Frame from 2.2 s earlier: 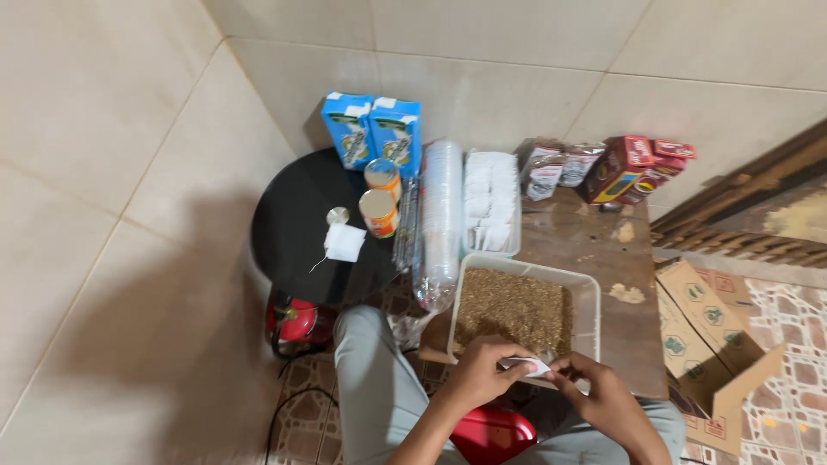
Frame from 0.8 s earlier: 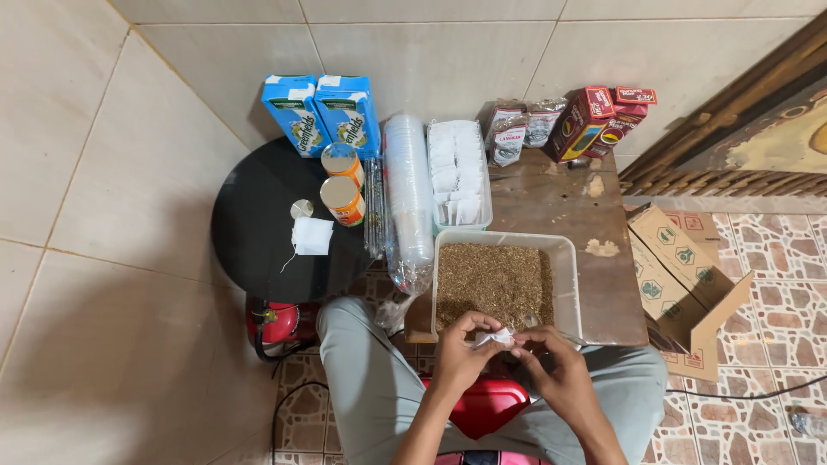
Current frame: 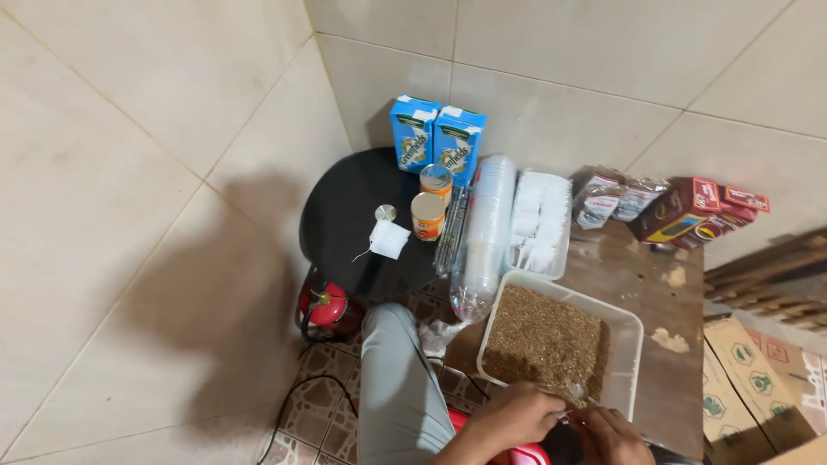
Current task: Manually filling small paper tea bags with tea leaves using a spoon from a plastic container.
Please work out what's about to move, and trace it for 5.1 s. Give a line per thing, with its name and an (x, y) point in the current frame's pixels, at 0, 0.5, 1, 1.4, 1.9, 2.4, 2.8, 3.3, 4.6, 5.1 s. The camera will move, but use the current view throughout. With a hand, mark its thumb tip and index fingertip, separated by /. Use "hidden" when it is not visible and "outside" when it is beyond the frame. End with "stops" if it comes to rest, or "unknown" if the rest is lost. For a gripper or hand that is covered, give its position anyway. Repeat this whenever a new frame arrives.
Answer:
white paper tea bag: (565, 416) (555, 405) (549, 412) (547, 413) (547, 416) (539, 407) (533, 402) (504, 373) stops
metal spoon: (591, 402) (591, 402) (591, 402) (591, 402) (591, 402) (591, 402) (591, 402) (590, 405) (572, 357) (571, 363)
left hand: (553, 416)/(546, 419) (559, 416)/(562, 398) (555, 429)/(552, 407) (552, 423)/(553, 403) (547, 430)/(560, 405) (545, 419)/(544, 403) (553, 416)/(536, 400) (532, 387)/(510, 375) (526, 381)/(506, 376) (529, 380)/(508, 375)
right hand: (575, 424)/(572, 415) (576, 421)/(573, 408) (586, 429)/(572, 420) (559, 432)/(557, 422) (563, 434)/(548, 429) (552, 432)/(542, 413) (575, 426)/(566, 409) (595, 416)/(603, 411) (578, 364)/(571, 357) (580, 368)/(580, 361)

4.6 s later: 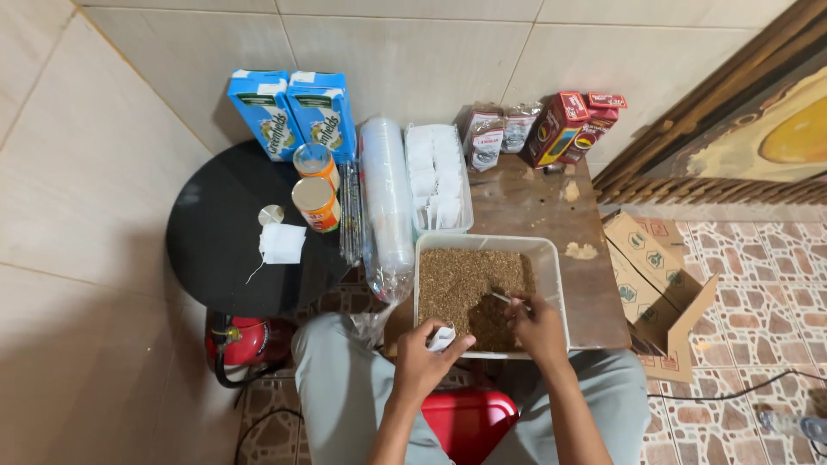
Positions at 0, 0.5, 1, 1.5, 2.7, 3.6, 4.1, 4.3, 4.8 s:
white paper tea bag: (442, 338) (444, 340) (445, 329) (470, 306) (484, 318) (450, 303) (455, 306) stops
metal spoon: (509, 300) (508, 306) (515, 294) (545, 305) (532, 304) (516, 301) (516, 301) (525, 302) (524, 307)
left hand: (472, 342)/(451, 345) (474, 341)/(453, 343) (473, 332)/(454, 324) (487, 299)/(471, 295) (508, 326)/(492, 298) (470, 308)/(449, 291) (470, 312)/(455, 291) (474, 314)/(458, 293) (470, 315)/(461, 294)
right hand: (515, 304)/(508, 299) (519, 308)/(517, 301) (543, 301)/(535, 290) (587, 306)/(580, 297) (545, 301)/(547, 279) (534, 306)/(532, 299) (543, 304)/(532, 304) (560, 307)/(545, 306) (562, 307)/(548, 308)

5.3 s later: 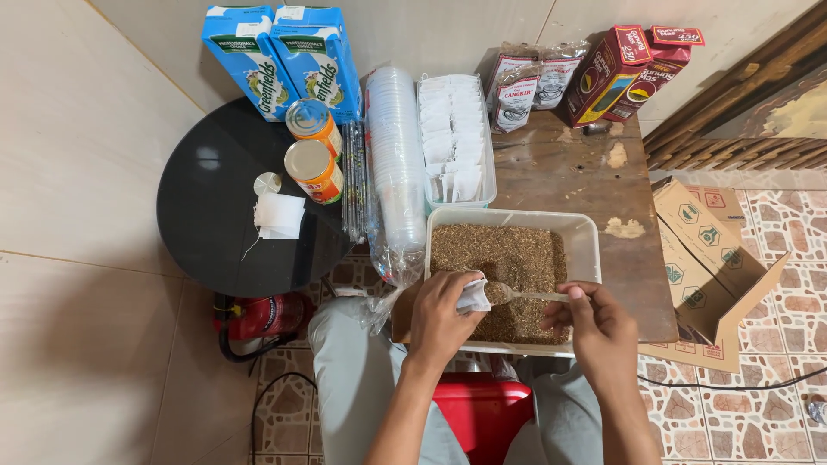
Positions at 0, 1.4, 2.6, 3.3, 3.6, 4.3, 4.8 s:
white paper tea bag: (473, 297) (467, 299) (453, 297) (464, 299) (467, 299) (466, 303) (461, 302)
metal spoon: (535, 296) (542, 293) (534, 286) (559, 288) (544, 295) (509, 297) (569, 309)
left hand: (481, 303)/(478, 276) (488, 301)/(475, 276) (484, 296)/(458, 268) (489, 299)/(471, 272) stops
right hand: (573, 290)/(557, 292) (566, 294)/(558, 291) (550, 291)/(536, 286) (603, 291)/(586, 288) (588, 289)/(575, 283) (519, 301)/(518, 273) (619, 298)/(619, 290)

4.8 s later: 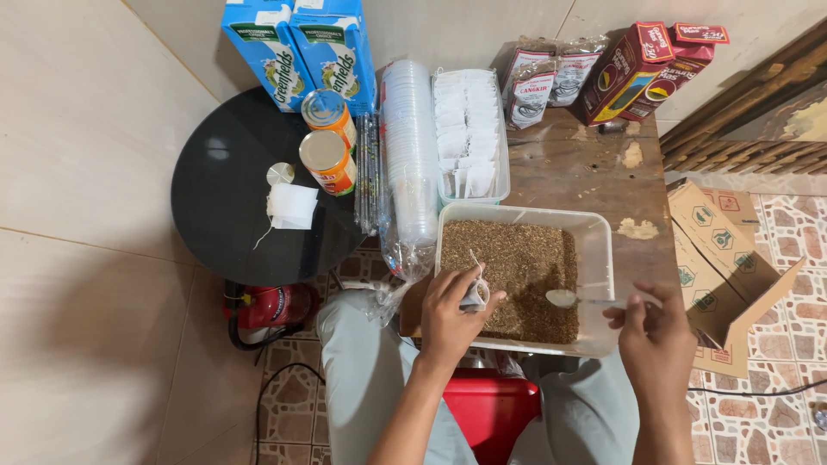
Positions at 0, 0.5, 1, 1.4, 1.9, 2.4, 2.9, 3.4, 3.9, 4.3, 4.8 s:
white paper tea bag: (474, 296) (476, 294) (481, 297) (480, 296) (507, 300) (520, 299) (519, 308) (519, 316) (522, 288) (547, 273) (548, 277)
metal spoon: (594, 302) (577, 327) stops
left hand: (502, 293)/(483, 269) (503, 294)/(483, 269) (482, 289)/(486, 267) (482, 294)/(484, 266) (497, 293)/(499, 289) (511, 294)/(518, 294) (513, 294)/(516, 288) (511, 297)/(514, 292) (530, 301)/(518, 283) (544, 291)/(537, 274) (533, 285)/(537, 278)
right hand: (634, 297)/(634, 289) (618, 334)/(634, 317) (478, 320)/(495, 312) (488, 309)/(493, 307) (528, 302)/(528, 297) (540, 305)/(540, 296) (540, 308)/(539, 299) (539, 306)/(539, 304) (546, 288)/(546, 281) (558, 288)/(566, 275) (553, 286)/(554, 272)

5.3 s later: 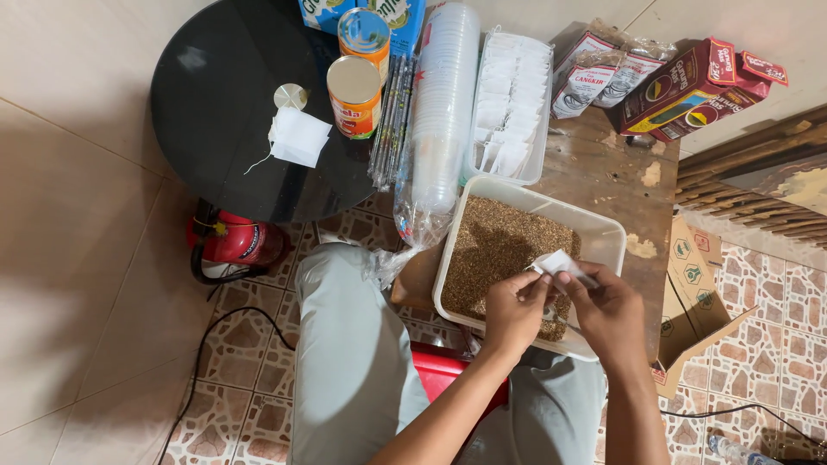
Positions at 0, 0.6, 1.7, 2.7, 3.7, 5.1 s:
white paper tea bag: (558, 266) (552, 265) (549, 264) (545, 273) (534, 311) (527, 306)
left hand: (546, 283)/(552, 279) (554, 282)/(562, 280) (555, 284)/(560, 281) (528, 276)/(541, 270) (532, 289)/(533, 281) (531, 291)/(530, 272)
right hand: (563, 278)/(567, 264) (564, 272)/(565, 263) (560, 272)/(560, 263) (545, 284)/(542, 268) (551, 297)/(546, 288) (540, 295)/(537, 283)

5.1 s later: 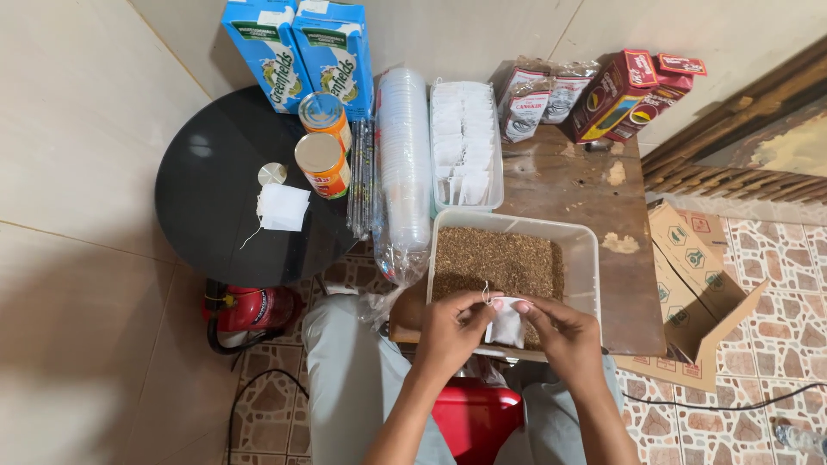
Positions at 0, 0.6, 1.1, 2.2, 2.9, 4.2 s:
white paper tea bag: (507, 322) (523, 254) (489, 193) (460, 189) hidden hidden
left hand: (501, 307)/(502, 290) (502, 292)/(487, 258) (434, 246)/(437, 233) (447, 208)/(450, 193) (433, 185)/(448, 116) (439, 172)/(447, 165)
right hand: (519, 309)/(515, 298) (536, 263)/(537, 256) (487, 197)/(490, 186) (475, 198)/(465, 204) (481, 207)/(479, 210) (491, 187)/(475, 190)

